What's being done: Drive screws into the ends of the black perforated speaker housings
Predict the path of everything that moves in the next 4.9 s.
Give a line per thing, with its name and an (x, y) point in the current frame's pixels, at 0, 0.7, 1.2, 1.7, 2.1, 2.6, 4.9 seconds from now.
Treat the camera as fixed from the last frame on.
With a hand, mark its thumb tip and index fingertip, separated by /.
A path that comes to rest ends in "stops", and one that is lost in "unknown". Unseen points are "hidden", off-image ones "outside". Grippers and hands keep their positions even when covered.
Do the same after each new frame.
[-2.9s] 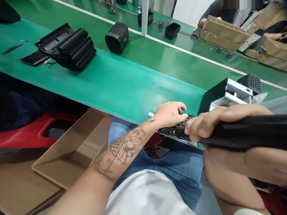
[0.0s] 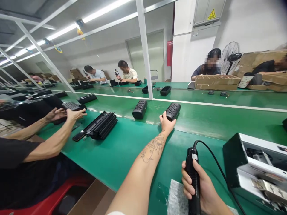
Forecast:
black electric screwdriver: (193, 182) (196, 184) outside outside outside hidden hidden
black perforated speaker housing: (173, 111) (181, 115) stops
black perforated speaker housing: (140, 109) (144, 108) (177, 163) outside outside outside outside
left hand: (175, 120)/(167, 113) (147, 113)/(136, 110) (161, 181)/(156, 150) outside/(183, 194) outside/(179, 191) outside/(180, 192) outside/(180, 196)
right hand: (192, 160)/(184, 167) (194, 163)/(185, 169) outside outside outside unknown

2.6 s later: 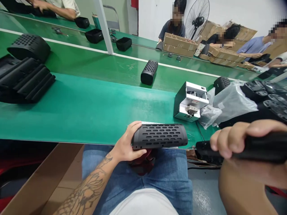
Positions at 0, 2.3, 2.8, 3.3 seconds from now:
black electric screwdriver: (247, 149) hidden (206, 153) (193, 150)

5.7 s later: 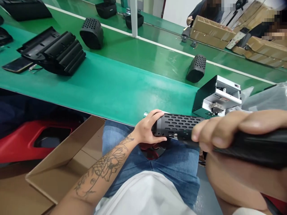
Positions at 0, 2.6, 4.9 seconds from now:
black electric screwdriver: hidden (286, 147) (263, 139)
black perforated speaker housing: (178, 127) (174, 121) (180, 125)
left hand: (166, 141)/(165, 113) (186, 134)/(190, 112) (175, 135)/(189, 116)

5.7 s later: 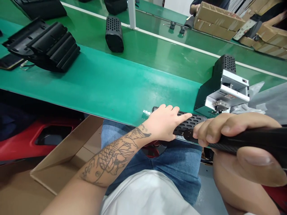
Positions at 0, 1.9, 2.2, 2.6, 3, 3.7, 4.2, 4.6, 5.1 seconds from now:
black electric screwdriver: (240, 140) hidden hidden (224, 134) (206, 134) hidden outside (193, 110) (193, 103)
black perforated speaker housing: (179, 123) (184, 123) (177, 124) (170, 126) (167, 128) (173, 123) (174, 120) (180, 46) (186, 44)
left hand: (177, 134)/(190, 115) (177, 106)/(176, 93) (173, 103)/(170, 97) (174, 103)/(171, 99) (173, 102)/(171, 98) (166, 100)/(166, 100) (149, 129)/(154, 107) (164, 68)/(152, 54) (174, 58)/(163, 48)

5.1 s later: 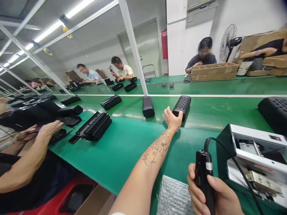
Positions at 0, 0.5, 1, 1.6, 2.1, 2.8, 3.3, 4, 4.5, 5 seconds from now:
black electric screwdriver: (204, 182) (203, 178) (238, 196) outside hidden hidden hidden hidden outside hidden
black perforated speaker housing: (182, 107) (196, 143) stops
black perforated speaker housing: (148, 106) (148, 104) (159, 134) (192, 209) (195, 212) outside outside outside outside outside
left hand: (179, 112)/(167, 107) (156, 109)/(143, 108) (151, 154)/(139, 136) outside/(167, 182) outside/(166, 183) outside/(166, 185) outside/(167, 188) outside/(166, 187) outside/(166, 189) outside/(166, 189)
right hand: (206, 174)/(195, 179) (214, 170)/(191, 169) (265, 181)/(231, 178) outside unknown

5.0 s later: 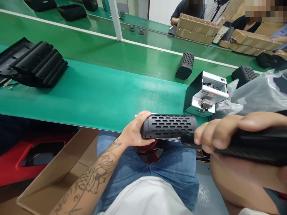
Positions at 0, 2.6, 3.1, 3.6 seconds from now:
black perforated speaker housing: (169, 127) (169, 126) (162, 127) (161, 127)

